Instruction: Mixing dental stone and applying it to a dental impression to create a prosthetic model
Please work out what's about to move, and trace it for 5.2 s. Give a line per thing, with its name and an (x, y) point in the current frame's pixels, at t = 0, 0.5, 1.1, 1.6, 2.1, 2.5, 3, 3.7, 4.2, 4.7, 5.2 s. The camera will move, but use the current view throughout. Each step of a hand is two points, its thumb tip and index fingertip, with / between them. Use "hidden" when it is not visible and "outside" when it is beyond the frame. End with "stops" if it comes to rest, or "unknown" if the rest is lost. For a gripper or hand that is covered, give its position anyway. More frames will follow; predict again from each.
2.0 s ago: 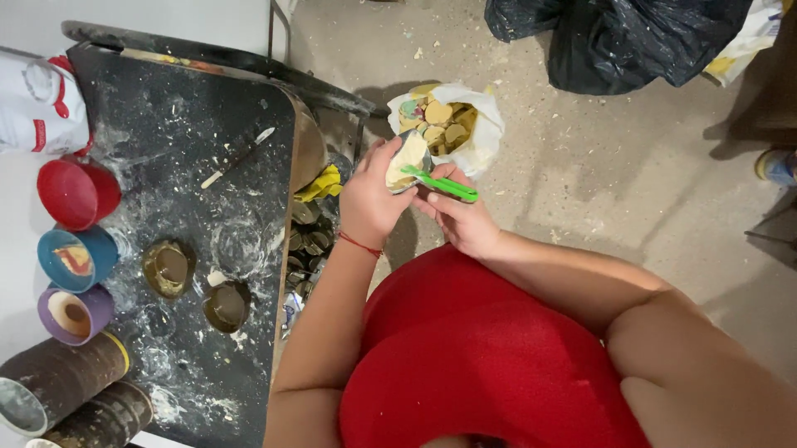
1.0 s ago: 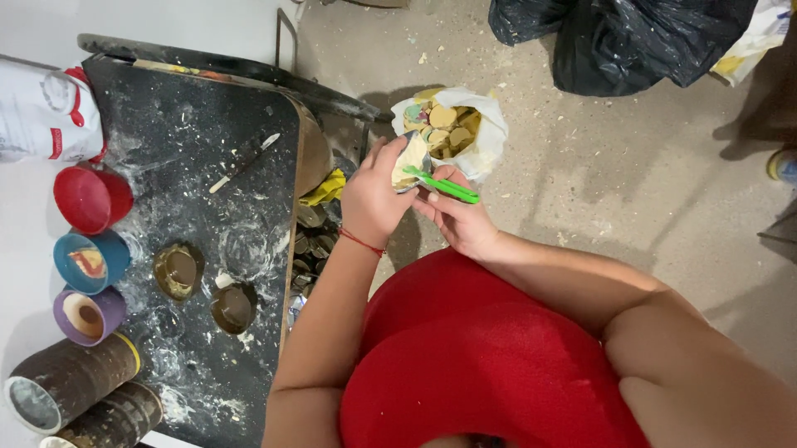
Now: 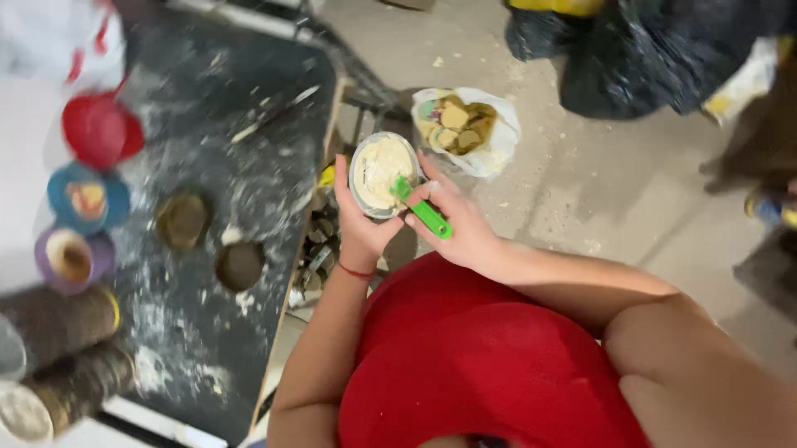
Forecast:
clear plastic cup of yellow dental stone: (384, 174) (213, 352) (206, 367) (202, 368) (199, 371) (203, 368) (194, 380) (166, 408) (184, 379) (191, 364) (204, 349)
green plastic mixing spatula: (420, 208) (240, 342) (200, 372) (193, 406) (206, 367) (207, 352) (184, 366) (131, 398) (183, 384) (176, 392) (178, 376)
left hand: (409, 210)/(335, 161) (249, 362)/(176, 355) (238, 384)/(181, 366) (230, 382)/(176, 365) (223, 384)/(175, 364) (237, 386)/(175, 364) (211, 409)/(175, 371) (139, 430)/(144, 378) (151, 396)/(154, 359) (151, 383)/(165, 341) (171, 363)/(191, 333)
right hand: (409, 217)/(410, 200) (239, 355)/(229, 342) (197, 378)/(191, 373) (193, 412)/(191, 413) (203, 374)/(208, 369) (203, 362)/(201, 352) (188, 366)/(193, 358) (133, 387)/(127, 392) (186, 386)/(194, 374) (177, 387)/(191, 387) (197, 352)/(204, 353)

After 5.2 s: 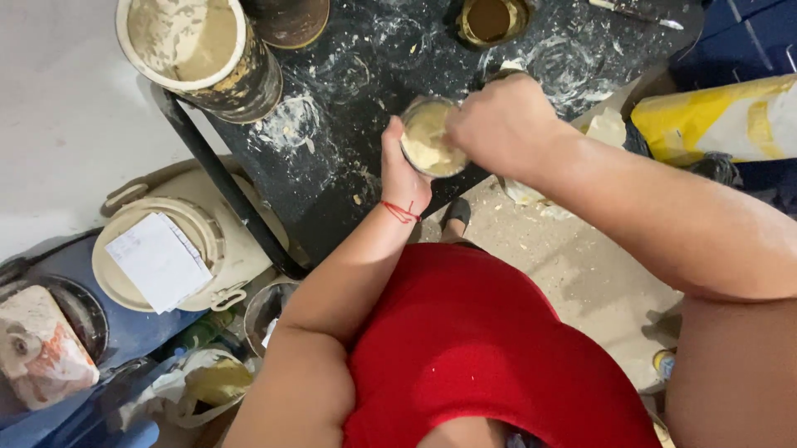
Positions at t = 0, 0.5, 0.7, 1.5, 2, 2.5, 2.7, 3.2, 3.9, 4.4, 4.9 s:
clear plastic cup of yellow dental stone: (435, 138) (434, 140) (431, 134) (462, 114) (467, 114) (472, 115) (463, 112) (455, 112) (497, 122) (463, 111) (479, 113)
green plastic mixing spatula: (454, 134) (461, 121) (467, 118) (492, 108) (509, 100) (537, 98) (554, 90) (551, 107) (487, 83) (504, 101) (508, 82)
left hand: (393, 122)/(426, 113) (390, 120)/(424, 104) (393, 114)/(415, 103) (420, 97)/(440, 84) (419, 94)/(437, 76) (425, 89)/(450, 70) (421, 93)/(442, 78) (412, 90)/(428, 84) (469, 115)/(472, 70) (429, 103)/(424, 85) (437, 102)/(455, 71)
right hand: (477, 128)/(485, 135) (461, 133)/(500, 121) (471, 137)/(475, 146) (500, 85)/(505, 91) (516, 93)/(541, 99) (577, 95)/(548, 90) (588, 89)/(575, 74) (562, 101)/(567, 116) (503, 61)/(493, 63) (540, 111)/(558, 115) (520, 85)/(545, 77)

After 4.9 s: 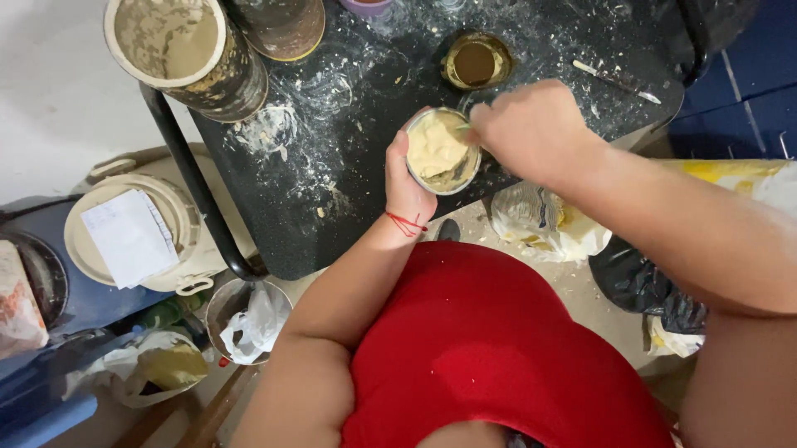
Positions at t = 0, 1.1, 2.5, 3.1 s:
green plastic mixing spatula: (464, 128) (461, 134) (474, 156) (475, 162)
left hand: (402, 134)/(426, 108) (395, 125)/(421, 109) (407, 120)/(427, 104) (415, 121)/(434, 107)
right hand: (475, 133)/(498, 130) (470, 121)/(486, 131) (505, 154)/(510, 169) (513, 154)/(512, 168)

